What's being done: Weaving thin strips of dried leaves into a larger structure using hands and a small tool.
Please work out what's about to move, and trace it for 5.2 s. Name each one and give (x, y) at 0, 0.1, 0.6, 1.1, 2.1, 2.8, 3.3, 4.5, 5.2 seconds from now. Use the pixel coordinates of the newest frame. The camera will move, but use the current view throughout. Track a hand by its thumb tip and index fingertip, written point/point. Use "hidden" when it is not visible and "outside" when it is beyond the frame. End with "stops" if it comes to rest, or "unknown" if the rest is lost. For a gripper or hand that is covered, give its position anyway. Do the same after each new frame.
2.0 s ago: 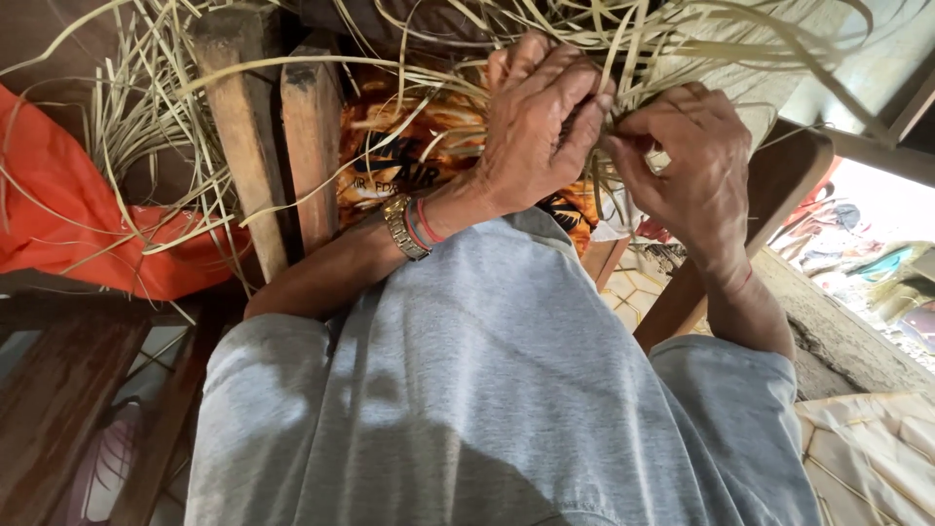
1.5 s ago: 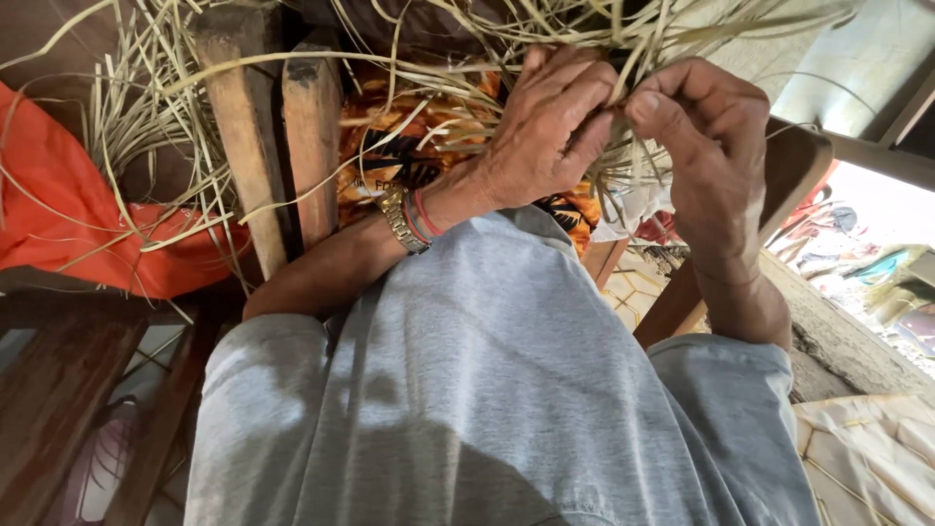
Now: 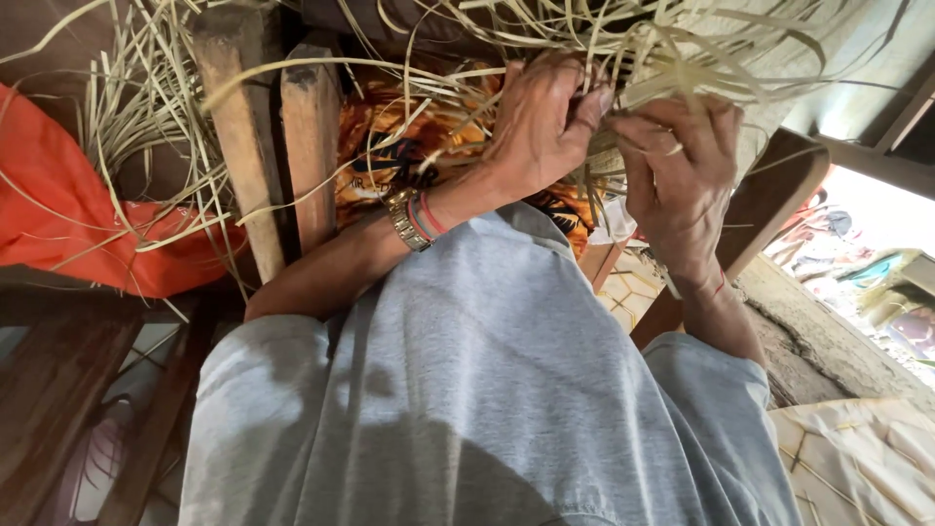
partly woven leaf mat with loose strips: (657, 80) (662, 89) (668, 83) (651, 72) (634, 79) (648, 80) (651, 78) (638, 65) (634, 79)
left hand: (601, 92)/(571, 107) (601, 91)/(576, 103) (612, 107)/(603, 104) (617, 119)/(627, 110) (589, 91)/(601, 96) (606, 82)/(572, 108) (615, 78)/(580, 103) (600, 88)/(575, 97) (583, 97)/(585, 72)
right hand: (615, 123)/(625, 123) (619, 123)/(634, 124) (617, 128)/(628, 133) (665, 128)/(667, 117) (626, 78)/(642, 57) (627, 90)/(640, 75) (624, 122)/(636, 124) (618, 82)/(618, 78) (616, 91)/(609, 80)

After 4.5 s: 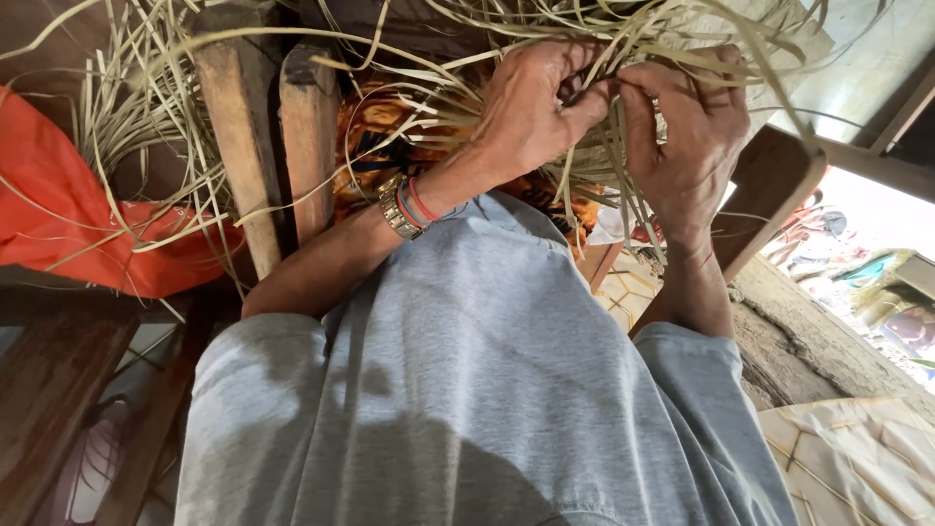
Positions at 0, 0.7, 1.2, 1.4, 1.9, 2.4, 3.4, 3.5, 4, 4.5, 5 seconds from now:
partly woven leaf mat with loose strips: (643, 66) (638, 79) (644, 88) (650, 86) (639, 85) (654, 75) (659, 68) (662, 70) (654, 72) (644, 72) (643, 72)
left hand: (605, 88)/(580, 97) (586, 97)/(590, 72) (602, 79)/(582, 68) (602, 89)/(578, 81) (588, 121)/(587, 115) (564, 117)/(569, 118) (603, 79)/(591, 73) (597, 66)/(594, 75) (541, 45)/(551, 60) unknown
right hand: (623, 82)/(622, 78) (619, 92)/(612, 81) (643, 169)/(649, 173) (651, 137)/(646, 140) (656, 105)/(658, 104) (602, 131)/(593, 121) (605, 79)/(604, 87) (607, 78)/(603, 85) (605, 88)/(598, 98) (588, 89)/(595, 89) (571, 112)/(586, 95)

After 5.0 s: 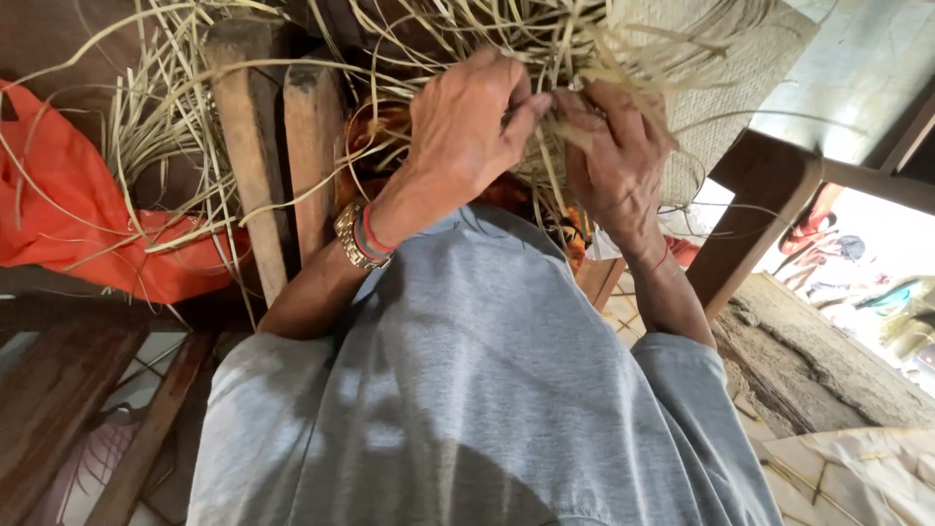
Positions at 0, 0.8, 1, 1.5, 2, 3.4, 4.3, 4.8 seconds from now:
partly woven leaf mat with loose strips: (621, 73) (607, 47) (608, 31) (602, 43) (595, 49) (605, 54) (599, 57) (595, 56)
left hand: (535, 99)/(520, 100) (535, 50)/(545, 49) (549, 32)/(559, 32) (542, 73)/(561, 41) (552, 60)/(544, 48) (572, 29)/(556, 48) (556, 34)/(562, 32) (556, 56)/(568, 35)
right hand: (555, 114)/(568, 96) (626, 21)/(628, 7) (588, 46)/(617, 12) (581, 32)/(593, 23) outside (626, 30)/(634, 41) (593, 3)/outside (554, 4)/(579, 21)

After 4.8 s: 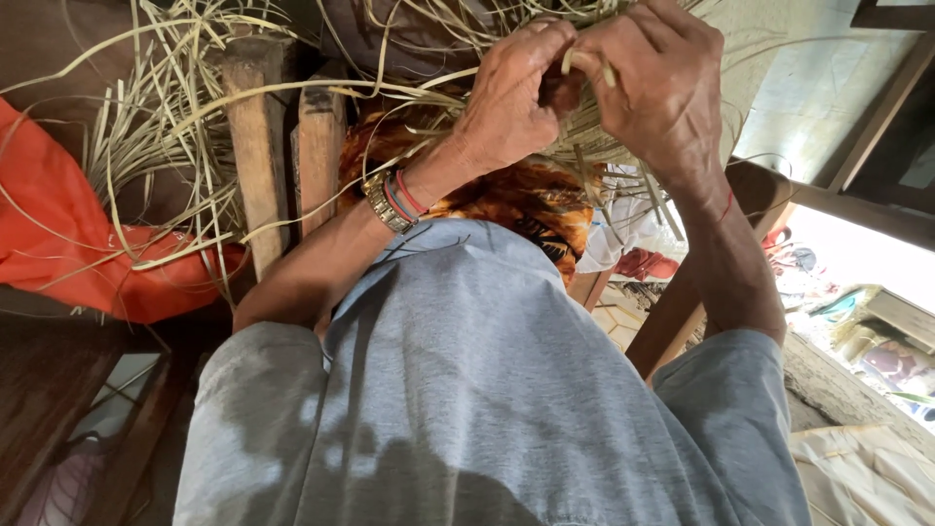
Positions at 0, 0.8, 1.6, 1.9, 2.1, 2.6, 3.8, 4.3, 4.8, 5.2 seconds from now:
partly woven leaf mat with loose strips: (602, 91) (637, 70) (643, 68) (635, 62) (624, 60) (626, 72) stops
left hand: (562, 88)/(576, 71) (572, 70)/(571, 79) (577, 95)/(589, 91) (586, 94)/(596, 86) (599, 90)/(601, 89) (615, 101)/(598, 106) (571, 96)/(579, 85) (583, 72)/(574, 91) (585, 86)/(579, 93) (604, 110)/(613, 93)
right hand: (571, 45)/(589, 59) (606, 115)/(599, 102) (599, 120)/(606, 132) (619, 103)/(612, 117) (626, 88)/(614, 103) (651, 92)/(662, 70) (604, 78)/(609, 69) (599, 104)/(614, 95) (610, 105)/(619, 115) (636, 105)/(627, 113)

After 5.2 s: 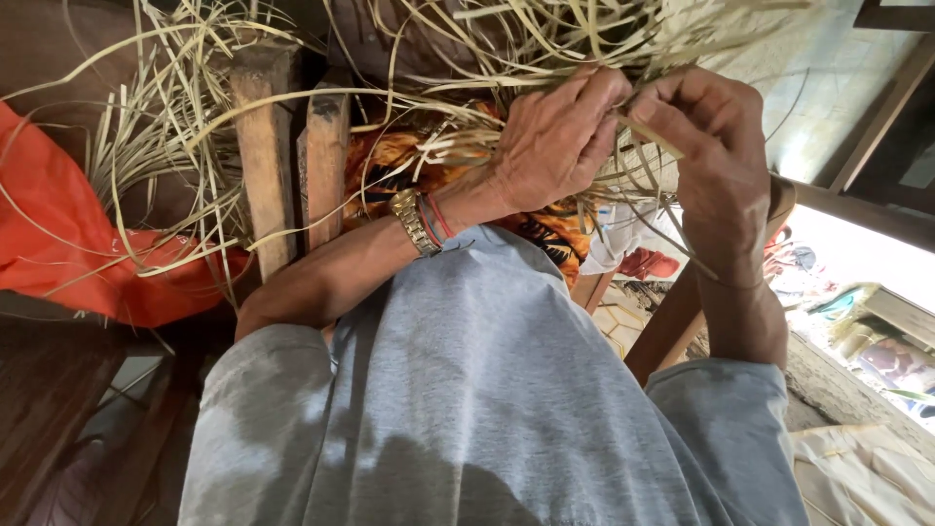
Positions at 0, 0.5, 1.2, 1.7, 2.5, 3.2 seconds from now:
partly woven leaf mat with loose strips: (631, 76) (632, 84) (620, 76) (640, 88) (649, 91) (634, 67)
left hand: (607, 113)/(616, 96) (598, 99)/(597, 113) (597, 83)/(582, 106) (590, 78)/(583, 103) (607, 76)/(602, 74) (576, 98)/(593, 67)
right hand: (640, 111)/(631, 119) (705, 141)/(682, 147) (617, 93)/(626, 95) (659, 220)/(648, 229) unknown

